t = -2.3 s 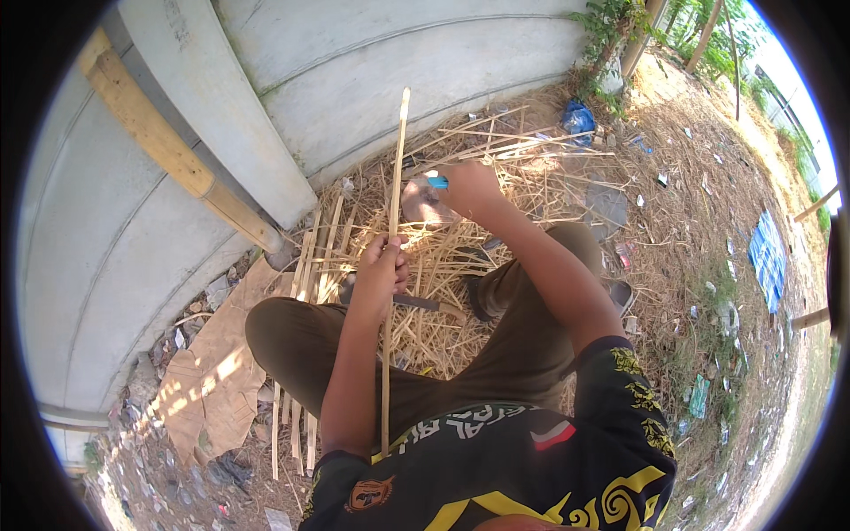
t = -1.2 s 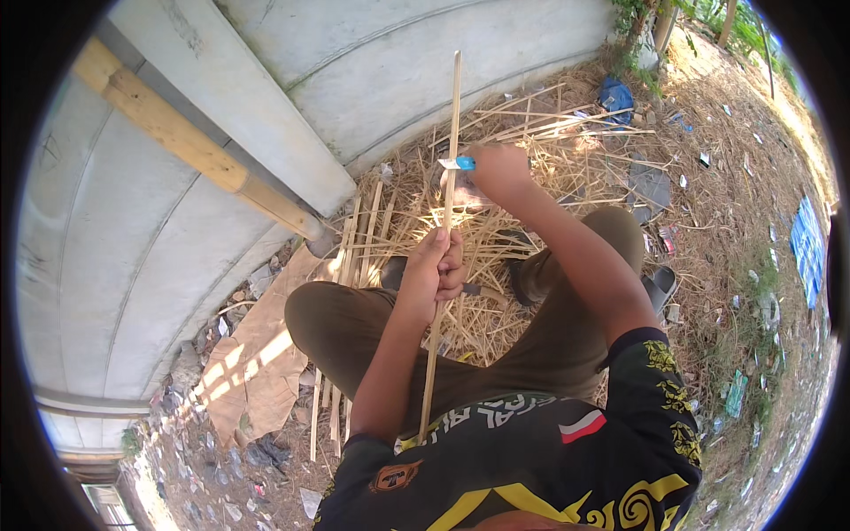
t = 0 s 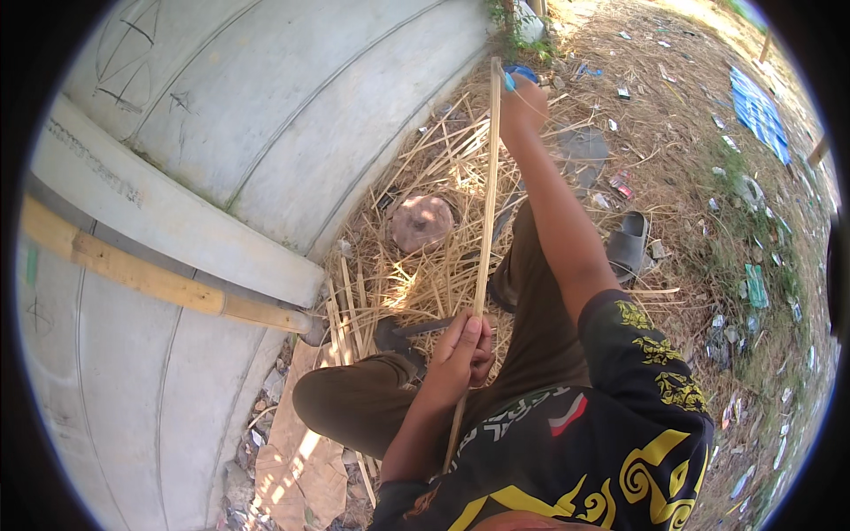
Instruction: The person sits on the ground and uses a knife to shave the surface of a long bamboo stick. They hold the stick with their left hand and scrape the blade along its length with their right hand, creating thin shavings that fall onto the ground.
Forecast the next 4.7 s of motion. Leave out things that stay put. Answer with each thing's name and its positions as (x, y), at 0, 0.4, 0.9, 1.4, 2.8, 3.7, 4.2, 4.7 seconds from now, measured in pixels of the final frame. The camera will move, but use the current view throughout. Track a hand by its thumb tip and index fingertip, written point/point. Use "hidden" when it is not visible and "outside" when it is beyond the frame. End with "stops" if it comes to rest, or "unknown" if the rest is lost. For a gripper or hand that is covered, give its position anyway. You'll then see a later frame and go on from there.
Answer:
long thin bamboo stick: (483, 272) (502, 283) (394, 286) (404, 293) hidden (486, 281) (494, 285) (411, 284)
blue-handled utility knife: (510, 84) (546, 86) (431, 248) (421, 266) (416, 235) (504, 126) (529, 127) (427, 218)
left hand: (474, 318)/(488, 334) (492, 328)/(502, 341) (388, 276)/(403, 282) (401, 288)/(411, 285) unknown
right hand: (502, 86)/(504, 88) (537, 83)/(538, 96) (434, 251)/(433, 243) (422, 260)/(424, 256) (415, 224)/(416, 213) (500, 131)/(509, 131) (517, 125)/(526, 137) (425, 218)/(427, 211)

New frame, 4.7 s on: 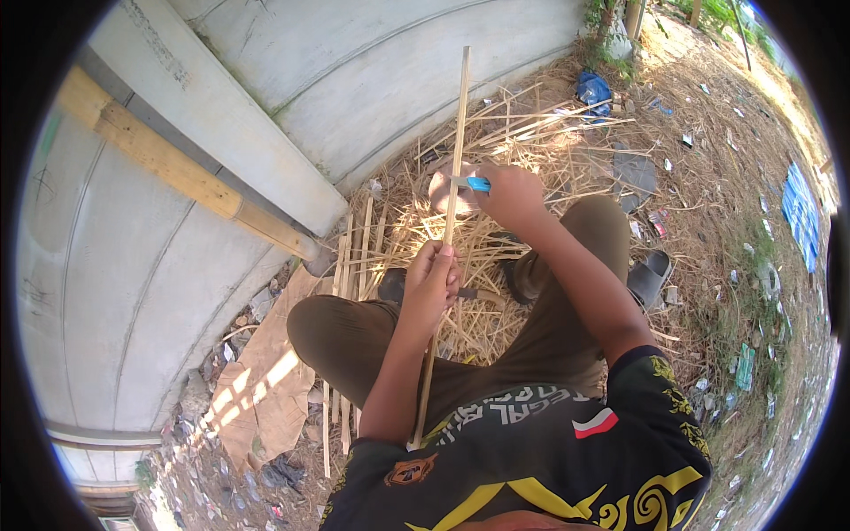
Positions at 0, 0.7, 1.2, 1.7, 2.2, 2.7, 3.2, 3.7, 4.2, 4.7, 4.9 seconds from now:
long thin bamboo stick: (448, 242) (457, 253) (435, 240) (434, 239) (461, 243) (513, 267) (483, 244) (483, 244) (522, 256) (539, 260) (457, 244)
blue-handled utility knife: (479, 183) (480, 160) (451, 210) (450, 208) (482, 160) (556, 118) (509, 153) (512, 142) (571, 118) (614, 126) (571, 126)
left hand: (448, 247)/(457, 257) (456, 252)/(463, 259) (433, 245)/(442, 252) (437, 248)/(447, 255) (461, 258)/(470, 267) (503, 295)/(507, 307) (475, 274)/(486, 285) (479, 283)/(485, 296) (508, 305)/(510, 321) (509, 304)/(514, 321) (448, 259)/(462, 273)
right hand: (477, 182)/(481, 177) (487, 171)/(490, 171) (458, 202)/(462, 202) (463, 185)/(468, 186) (493, 156)/(495, 160) (554, 130)/(556, 135) (516, 160)/(518, 158) (522, 142)/(522, 145) (579, 124)/(576, 126) (594, 126)/(596, 139) (561, 126)/(565, 136)

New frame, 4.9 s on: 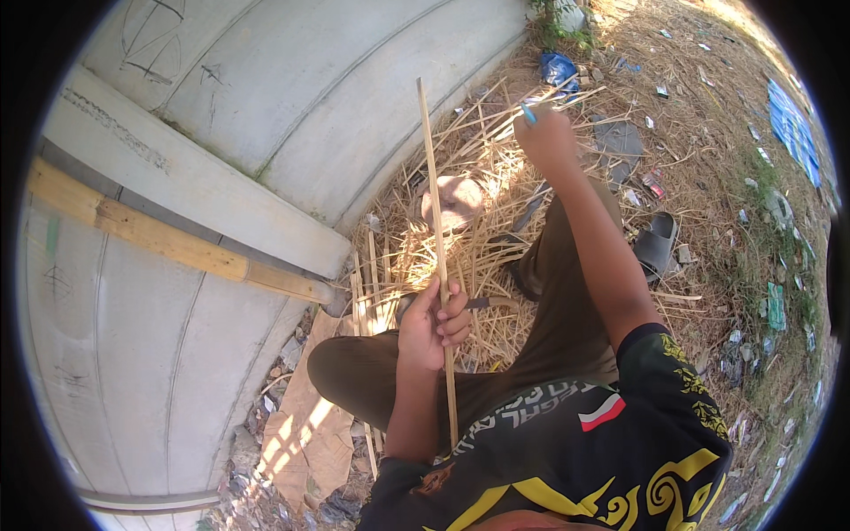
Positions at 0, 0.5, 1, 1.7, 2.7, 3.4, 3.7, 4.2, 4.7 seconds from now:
long thin bamboo stick: (441, 263) (431, 271) (441, 269) (471, 274) (476, 276) (439, 274) (450, 277) (454, 282) (451, 298)
blue-handled utility knife: (530, 115) (439, 213) (446, 190) (481, 141) (541, 91) (456, 231) (454, 208) (465, 195) (460, 187)
left hand: (436, 279)/(451, 290) (430, 274)/(443, 280) (440, 278)/(453, 283) (466, 292)/(478, 300) (473, 299)/(481, 308) (435, 254)/(452, 261) (440, 255)/(456, 266) (450, 274)/(465, 284) (449, 307)/(464, 320)
right hand: (520, 119)/(528, 127) (451, 211)/(456, 207) (454, 191)/(461, 189) (492, 146)/(493, 151) (545, 103)/(551, 104) (467, 229)/(472, 228) (467, 208)/(471, 210) (481, 191)/(483, 192) (475, 185)/(476, 188)

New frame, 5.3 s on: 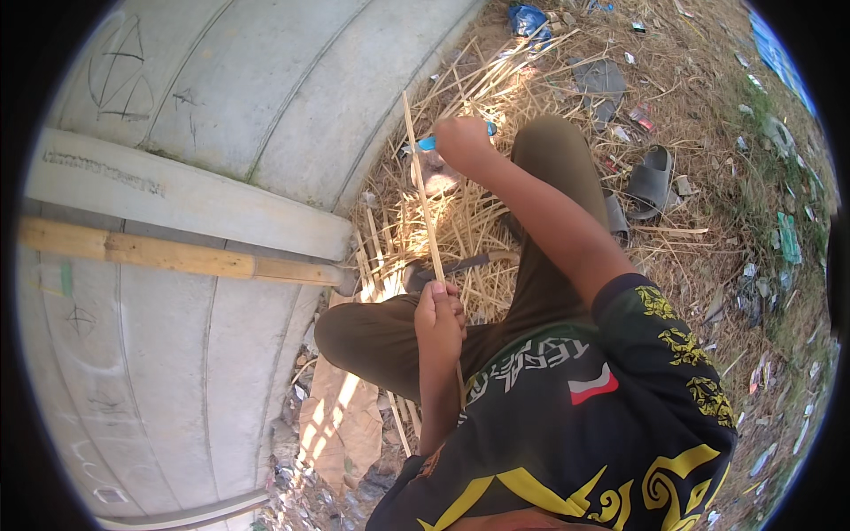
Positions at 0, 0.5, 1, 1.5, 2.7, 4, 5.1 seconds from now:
long thin bamboo stick: (436, 263) (446, 290) (419, 323) (425, 263) (447, 276) (422, 333) (446, 336)
blue-handled utility knife: (429, 143) (438, 122) (428, 134) (419, 181) (432, 157) (402, 221) (458, 95)
left hand: (437, 281)/(455, 292) (447, 328)/(464, 341) (420, 360)/(443, 363) (430, 274)/(443, 274) (454, 293)/(462, 288) (428, 353)/(440, 358) (452, 368)/(463, 378)
right hand: (444, 140)/(446, 143) (454, 125)/(456, 128) (431, 148)/(441, 150) (440, 181)/(441, 182) (442, 160)/(445, 160) (412, 213)/(417, 213) (463, 112)/(465, 114)

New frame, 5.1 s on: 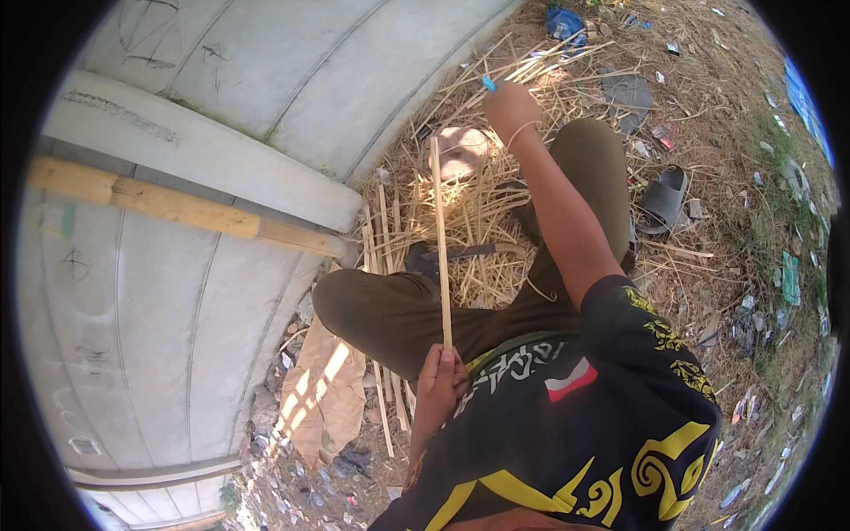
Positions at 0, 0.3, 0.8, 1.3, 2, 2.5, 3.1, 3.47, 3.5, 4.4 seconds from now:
long thin bamboo stick: (446, 316) (434, 306) (439, 307) (429, 306) (439, 304) (435, 308) (434, 310) (431, 319) (432, 318) (421, 307)
blue-handled utility knife: (489, 84) (426, 151) (435, 144) (442, 134) (468, 111) (430, 155) (425, 163) (421, 171) stops
left hand: (448, 349)/(458, 360) (442, 340)/(451, 351) (447, 343)/(455, 354) (431, 340)/(444, 357) (450, 346)/(459, 363) (449, 339)/(454, 359) (448, 339)/(451, 360) (446, 345)/(446, 362) (446, 346)/(446, 362) (441, 340)/(443, 353)
right hand: (492, 101)/(493, 103) (442, 158)/(444, 156) (450, 146)/(453, 150) (447, 139)/(453, 141) (473, 124)/(478, 127) (444, 155)/(444, 155) (434, 165)/(438, 165) (436, 171)/(438, 174) (437, 171)/(439, 173) (432, 166)/(432, 168)

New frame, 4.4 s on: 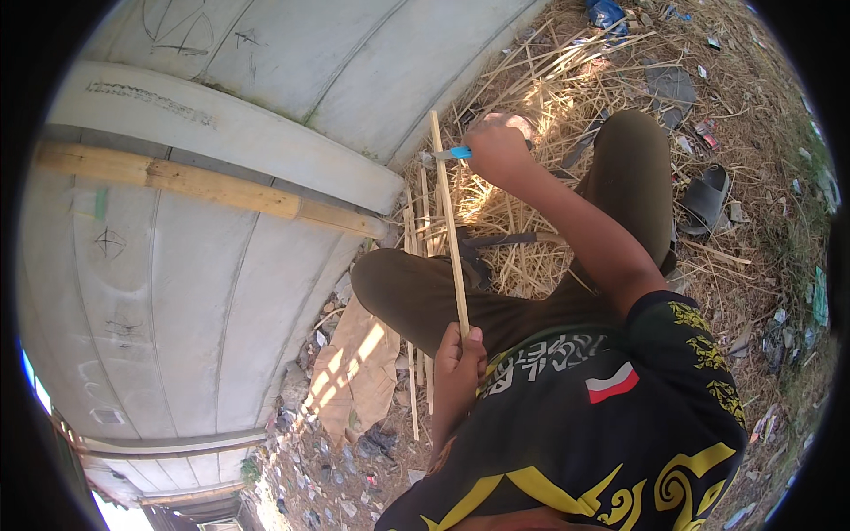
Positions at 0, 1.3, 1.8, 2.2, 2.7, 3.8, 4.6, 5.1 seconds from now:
long thin bamboo stick: (460, 295) (489, 234) (482, 236) (503, 241) (483, 242) (488, 234) (484, 239) (496, 234)
blue-handled utility knife: (461, 153) (505, 195) (495, 197) (511, 162) (496, 208) (498, 178) (491, 195) (504, 158)
left hand: (477, 329)/(479, 342) (488, 230)/(497, 240) (484, 229)/(492, 239) (502, 235)/(508, 247) (483, 233)/(491, 243) (488, 235)/(497, 248) (487, 236)/(495, 247) (499, 241)/(508, 253)
right hand: (476, 151)/(475, 153) (517, 196)/(521, 196) (507, 195)/(510, 196) (523, 167)/(526, 167) (505, 204)/(509, 206) (506, 182)/(510, 181) (500, 191)/(503, 192) (512, 163)/(517, 162)

